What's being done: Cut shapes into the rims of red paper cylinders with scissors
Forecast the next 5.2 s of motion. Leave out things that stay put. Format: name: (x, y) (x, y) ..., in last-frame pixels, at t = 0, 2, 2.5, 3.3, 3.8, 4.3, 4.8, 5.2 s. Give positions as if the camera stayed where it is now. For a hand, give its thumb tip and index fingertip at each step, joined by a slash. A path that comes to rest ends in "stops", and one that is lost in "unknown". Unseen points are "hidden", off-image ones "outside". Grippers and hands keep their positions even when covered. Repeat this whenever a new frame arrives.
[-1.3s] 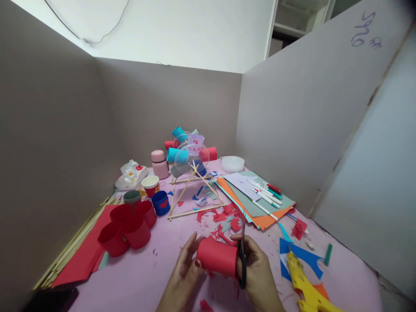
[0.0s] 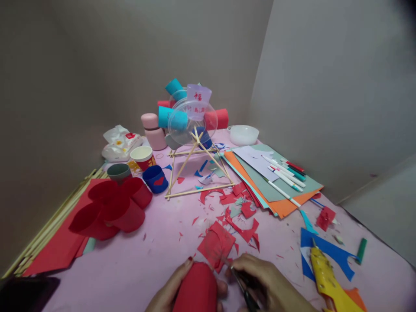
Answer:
red paper cylinder with green flower: hidden hidden (202, 304) outside (189, 276) (187, 295) (207, 275) (207, 268)
black-handled scissors: (242, 287) (235, 298) (236, 298) (254, 298) (250, 282) (241, 264) (248, 261) (244, 257)
right hand: outside/(225, 283) outside outside/(220, 305) outside/(239, 286) (233, 306)/(230, 260) (219, 278)/(224, 239) (226, 287)/(227, 243) (226, 271)/(226, 236)

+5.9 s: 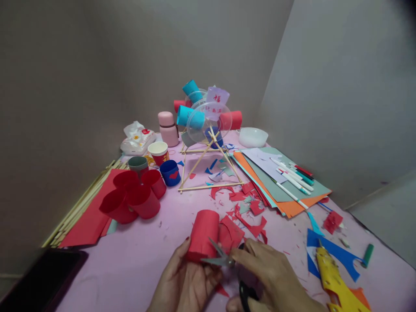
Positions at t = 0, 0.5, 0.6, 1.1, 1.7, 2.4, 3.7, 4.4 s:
red paper cylinder with green flower: (203, 236) (210, 241) (210, 242) (213, 243) (213, 242) (198, 238) (183, 227) (183, 227)
black-handled scissors: (234, 266) (233, 278) (234, 279) (237, 283) (238, 280) (263, 249) (244, 265) (238, 267)
left hand: (197, 237)/(215, 231) (202, 245)/(225, 244) (202, 246)/(226, 244) (206, 244)/(223, 241) (205, 245)/(224, 243) (204, 255)/(199, 221) (190, 230)/(156, 202) (206, 277)/(220, 286)
right hand: (226, 294)/(227, 261) (239, 289)/(229, 265) (246, 288)/(230, 266) (254, 300)/(240, 288) (243, 282)/(240, 286) (262, 258)/(243, 254) (231, 276)/(227, 248) (260, 264)/(233, 252)

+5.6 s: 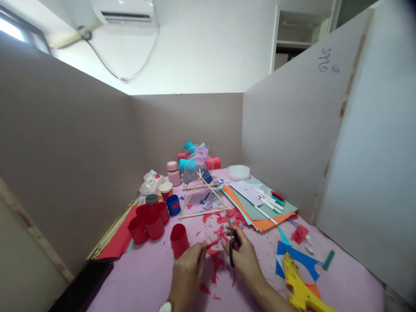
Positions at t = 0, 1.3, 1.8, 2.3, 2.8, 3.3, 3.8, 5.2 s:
red paper cylinder with green flower: (179, 241) (179, 241) (179, 241) (179, 241) (179, 241) (179, 241) (197, 244) (199, 254)
black-handled scissors: (232, 243) (241, 250) (236, 254) (240, 243) (237, 246) (213, 285) (222, 250) (226, 259)
right hand: (225, 242)/(225, 228) (230, 257)/(233, 241) (222, 259)/(227, 243) (226, 244)/(231, 233) (225, 245)/(228, 234) (208, 296)/(201, 280) (212, 253)/(212, 243) (211, 272)/(215, 237)

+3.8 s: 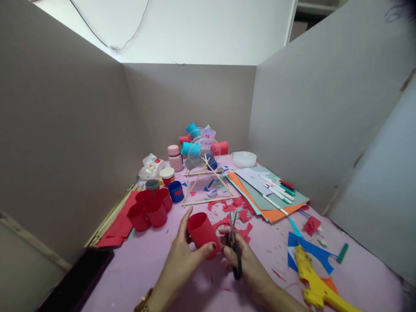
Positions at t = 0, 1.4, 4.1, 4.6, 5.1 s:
red paper cylinder with green flower: (203, 235) (207, 247) (225, 258) (227, 262) (219, 259)
black-handled scissors: (233, 244) (239, 255) (243, 238) (240, 237) (237, 238)
left hand: (211, 240)/(190, 210) (210, 249)/(194, 220) unknown
right hand: (223, 248)/(220, 234) (223, 270)/(224, 229) (237, 255)/(228, 231) (239, 254)/(223, 234) (234, 241)/(223, 236)

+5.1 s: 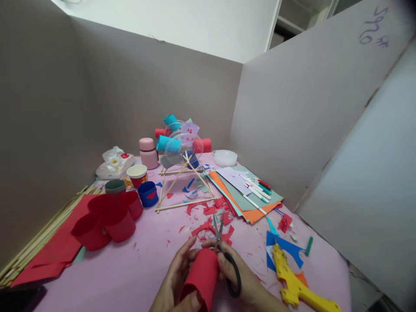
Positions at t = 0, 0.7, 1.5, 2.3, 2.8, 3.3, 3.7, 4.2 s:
red paper cylinder with green flower: (201, 279) (187, 267) (175, 255) (189, 277) (190, 278) (188, 281) (189, 280) (188, 283)
black-handled scissors: (222, 250) (226, 244) (217, 260) (223, 257) (222, 261) (223, 262) (225, 256) (223, 263)
right hand: (219, 255)/(205, 248) (213, 255)/(212, 242) (204, 266)/(204, 244) (219, 273)/(210, 250) (223, 275)/(212, 256) (226, 275)/(214, 262) (227, 272)/(216, 261) (236, 275)/(217, 266)

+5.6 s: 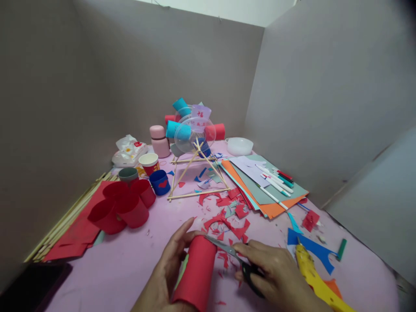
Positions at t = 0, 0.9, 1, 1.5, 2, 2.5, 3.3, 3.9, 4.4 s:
red paper cylinder with green flower: (196, 272) (196, 272) (196, 272) (196, 273) (197, 273) (197, 274) (197, 275) (207, 279) (210, 272)
black-handled scissors: (237, 257) (237, 256) (237, 256) (237, 256) (238, 256) (237, 257) (244, 249) (239, 276) (248, 267)
left hand: (198, 294)/(191, 224) (200, 287)/(190, 224) (199, 291)/(190, 224) (197, 297)/(191, 226) (200, 297)/(191, 226) (192, 305)/(193, 229) (191, 308)/(192, 229) (212, 306)/(200, 230) (209, 297)/(192, 221)
right hand: (242, 270)/(232, 267) (241, 271)/(231, 265) (242, 271)/(231, 264) (243, 271)/(228, 256) (249, 271)/(231, 262) (246, 270)/(227, 256) (238, 270)/(230, 254) outside/(223, 245) (229, 294)/(227, 237)

